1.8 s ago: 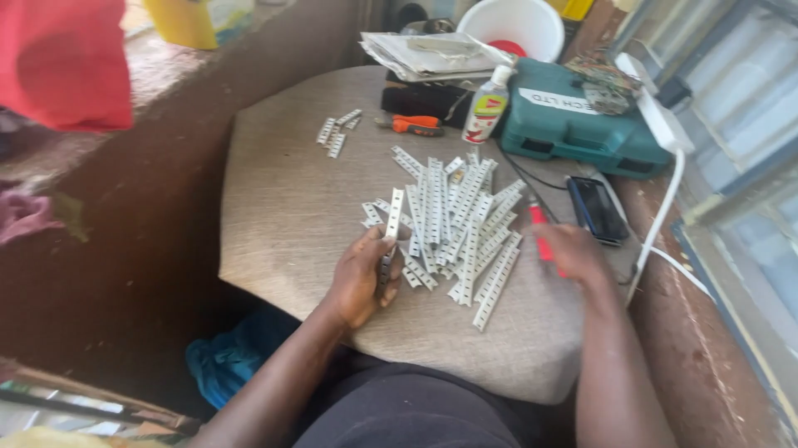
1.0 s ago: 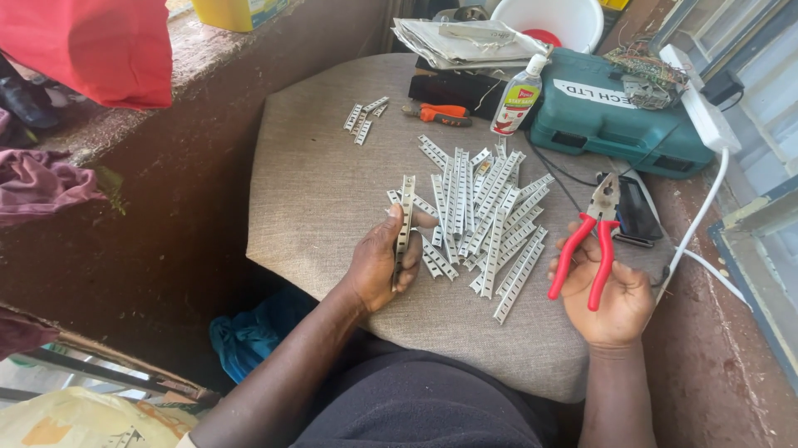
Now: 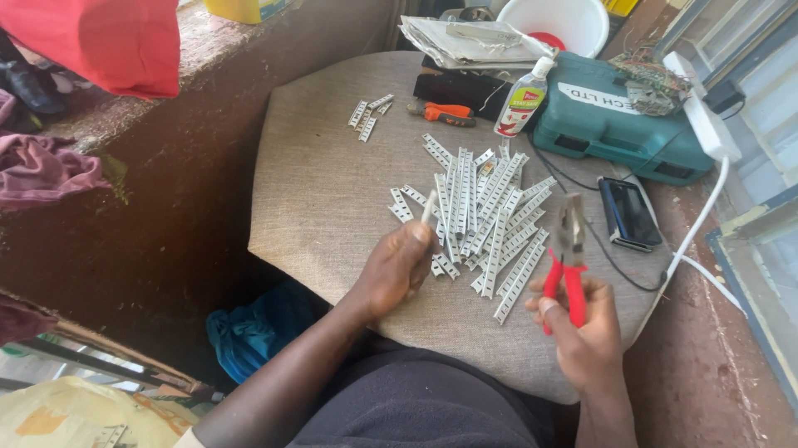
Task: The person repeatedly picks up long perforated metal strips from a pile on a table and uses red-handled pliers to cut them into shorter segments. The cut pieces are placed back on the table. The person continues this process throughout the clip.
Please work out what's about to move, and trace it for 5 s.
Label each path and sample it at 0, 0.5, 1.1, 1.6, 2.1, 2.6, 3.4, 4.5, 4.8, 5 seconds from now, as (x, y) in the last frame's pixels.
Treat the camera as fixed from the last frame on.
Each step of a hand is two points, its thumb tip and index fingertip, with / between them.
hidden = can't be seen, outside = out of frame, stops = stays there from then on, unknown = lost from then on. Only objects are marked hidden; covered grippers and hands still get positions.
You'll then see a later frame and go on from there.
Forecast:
red-handled pliers: (567, 264) (544, 306) (527, 308) (529, 315) (525, 310) (526, 317) (528, 313) (523, 300) (531, 298) (546, 301)
long perforated metal strip: (420, 233) (426, 267) (430, 280) (430, 281) (414, 282) (405, 289) (408, 289) (407, 279) (410, 283) (401, 283)
left hand: (423, 227)/(434, 259) (450, 270)/(435, 292) (458, 287)/(427, 301) (458, 286)/(424, 300) (453, 288)/(433, 292) (447, 302)/(420, 297) (461, 311)/(433, 302) (463, 301)/(426, 294) (454, 298)/(434, 293) (440, 294)/(429, 289)
right hand: (545, 304)/(565, 286) (545, 338)/(524, 297) (526, 325)/(515, 296) (532, 341)/(511, 328) (539, 342)/(516, 298) (546, 337)/(530, 306) (535, 316)/(541, 278) (539, 297)/(540, 259) (555, 297)/(560, 251) (559, 306)/(571, 258)

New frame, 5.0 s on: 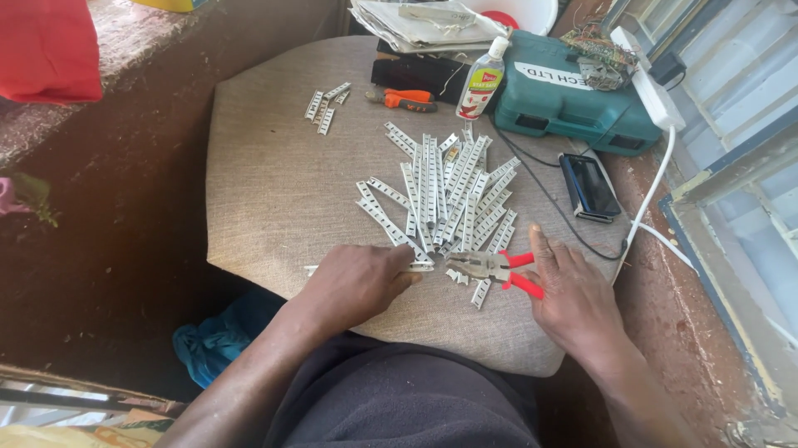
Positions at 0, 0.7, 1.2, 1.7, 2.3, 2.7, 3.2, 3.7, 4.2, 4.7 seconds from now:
red-handled pliers: (514, 271) (496, 269) (494, 267) (498, 271) (559, 217) (539, 223) (526, 228) (534, 228) stops
long perforated metal strip: (369, 269) (379, 265) (378, 264) (371, 264) (361, 238) (364, 234) (361, 230) (372, 230) stops
long perforated metal strip: (494, 265) (494, 265) (494, 265) (494, 265) (494, 265) (494, 265) (494, 265) (499, 248) (499, 250) (497, 258)
left hand: (410, 275)/(399, 272) (431, 279)/(406, 272) (433, 271)/(403, 270) (431, 280)/(400, 276) (348, 194)/(377, 195) (350, 201)/(381, 188) (362, 205)/(373, 190) (387, 208)/(376, 204) (372, 199)/(372, 201) (380, 224)/(371, 189)
right hand: (526, 275)/(534, 228) (506, 275)/(514, 229) (497, 279)/(512, 253) (516, 272)/(509, 231) (552, 237)/(555, 227) (555, 230)/(551, 219) (543, 232)/(542, 223) (469, 279)/(490, 260) (484, 285)/(501, 254) (480, 283)/(498, 256)

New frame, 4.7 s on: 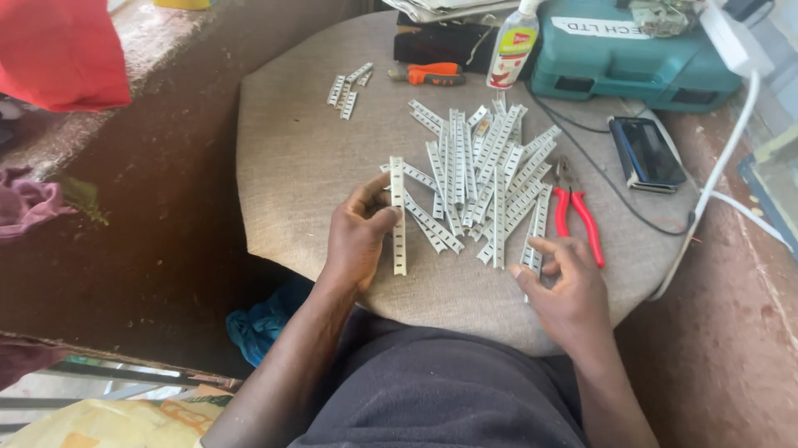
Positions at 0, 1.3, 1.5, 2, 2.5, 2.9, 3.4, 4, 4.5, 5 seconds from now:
red-handled pliers: (572, 207) (572, 207) (572, 207) (572, 207) (572, 207) (567, 207) (603, 210) (549, 269) (530, 271) (524, 274)
long perforated metal strip: (398, 215) (363, 217) (355, 221) (344, 222) stops
long perforated metal strip: (536, 243) (551, 238) (546, 244) (509, 253) (462, 250) (440, 233) (425, 247) (415, 244) (390, 245) (385, 246)
left hand: (401, 215)/(392, 179) (370, 213)/(364, 188) (355, 215)/(355, 188) (447, 239)/(457, 228) (452, 231)/(478, 234) (452, 238)/(457, 209) (451, 251)/(449, 224) (447, 242)/(425, 259) (449, 253)/(409, 256) (441, 261)/(403, 259)
right hand: (514, 271)/(533, 241) (566, 277)/(556, 251) (561, 268)/(562, 247) (537, 272)/(540, 249) (509, 271)/(517, 259) (529, 229)/(591, 211) (630, 231)/(595, 205) (559, 303)/(539, 276) (545, 289)/(532, 262) (555, 292)/(529, 263)

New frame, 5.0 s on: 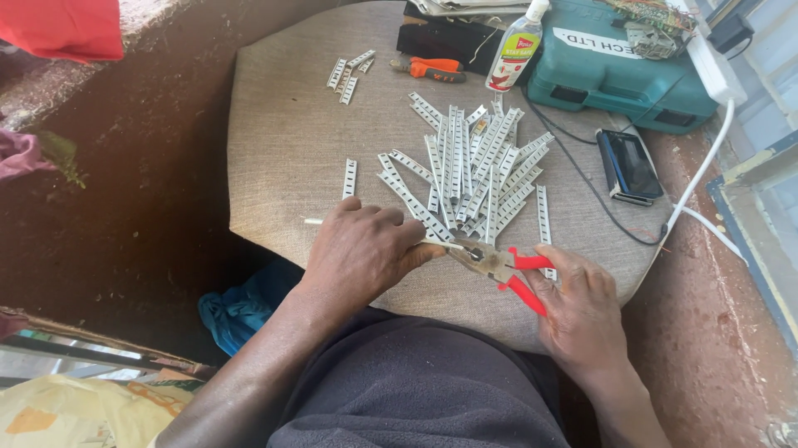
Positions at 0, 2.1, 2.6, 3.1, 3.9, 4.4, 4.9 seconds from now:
red-handled pliers: (516, 273) (517, 250) (517, 250) (517, 250) (517, 250) (517, 250) (510, 256)
long perforated metal strip: (384, 234) (412, 249) (420, 249) (422, 245) (420, 245) (420, 250) (413, 250)
left hand: (441, 253)/(401, 249) (448, 256)/(430, 251) (451, 257)/(436, 253) (452, 255)/(437, 254) (452, 257)/(435, 248) (457, 263)/(441, 252) (452, 252)/(431, 250)

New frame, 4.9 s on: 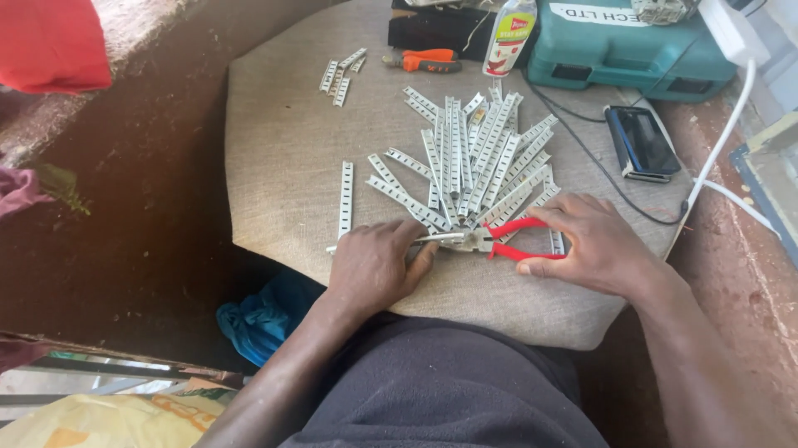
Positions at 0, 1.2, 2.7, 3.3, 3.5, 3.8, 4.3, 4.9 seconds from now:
red-handled pliers: (501, 241) (555, 305) (520, 282) (523, 280) (524, 278) (517, 270) (513, 254) (510, 256)
long perforated metal strip: (395, 243) (378, 235) (392, 252) (393, 253) (395, 252) (392, 254) (390, 243) (389, 252)
left hand: (434, 242)/(414, 242) (423, 254)/(411, 240) (436, 272)/(418, 260) (439, 274)/(418, 263) (439, 270)/(419, 259) (436, 269)/(412, 264) (453, 261)/(428, 249) (449, 259)/(429, 251)
right hand: (521, 267)/(526, 213) (542, 329)/(524, 292) (533, 306)/(516, 282) (536, 302)/(519, 279) (534, 295)/(531, 279) (532, 296)/(552, 245) (506, 279)/(545, 238) (497, 277)/(539, 248)

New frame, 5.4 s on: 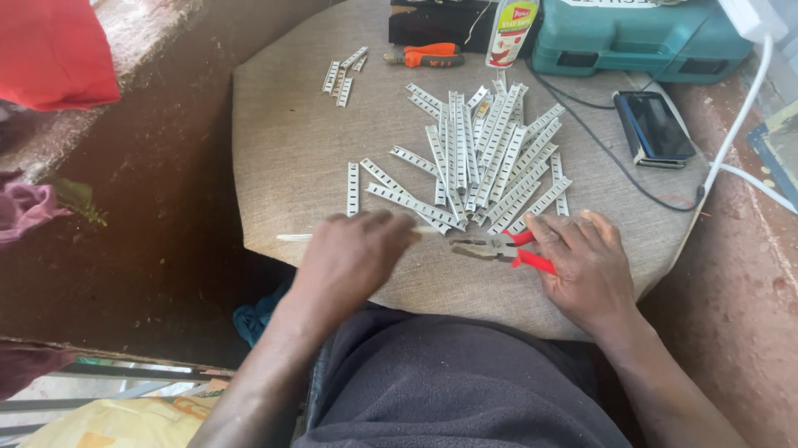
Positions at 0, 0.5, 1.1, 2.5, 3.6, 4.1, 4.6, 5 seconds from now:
red-handled pliers: (519, 249) (551, 249) (566, 250) (609, 256) (607, 234) (591, 225) (537, 248) (516, 254)
long perforated metal strip: (353, 197) (353, 197) (332, 160) (318, 162) stops
long perforated metal strip: (359, 234) (346, 218) (317, 169) (304, 170) stops
short perforated metal strip: hidden hidden hidden hidden (421, 221) (427, 223) (407, 241) (409, 251)
pile of perforated metal strips: (483, 154) (483, 154) (483, 154) (539, 165) (509, 150) stops
left hand: (414, 229)/(408, 230) (356, 175)/(337, 151) (342, 164)/(341, 151) (468, 177)/(479, 166) (406, 190)/(423, 184) (429, 228)/(452, 207) (424, 249)/(422, 239) (427, 260)/(416, 254)
right hand: (533, 247)/(525, 214) (555, 243)/(550, 216) (563, 243)/(561, 216) (590, 237)/(599, 212) (580, 227)/(568, 229) (556, 224)/(549, 219) (561, 273)/(562, 262) (559, 276)/(547, 263)

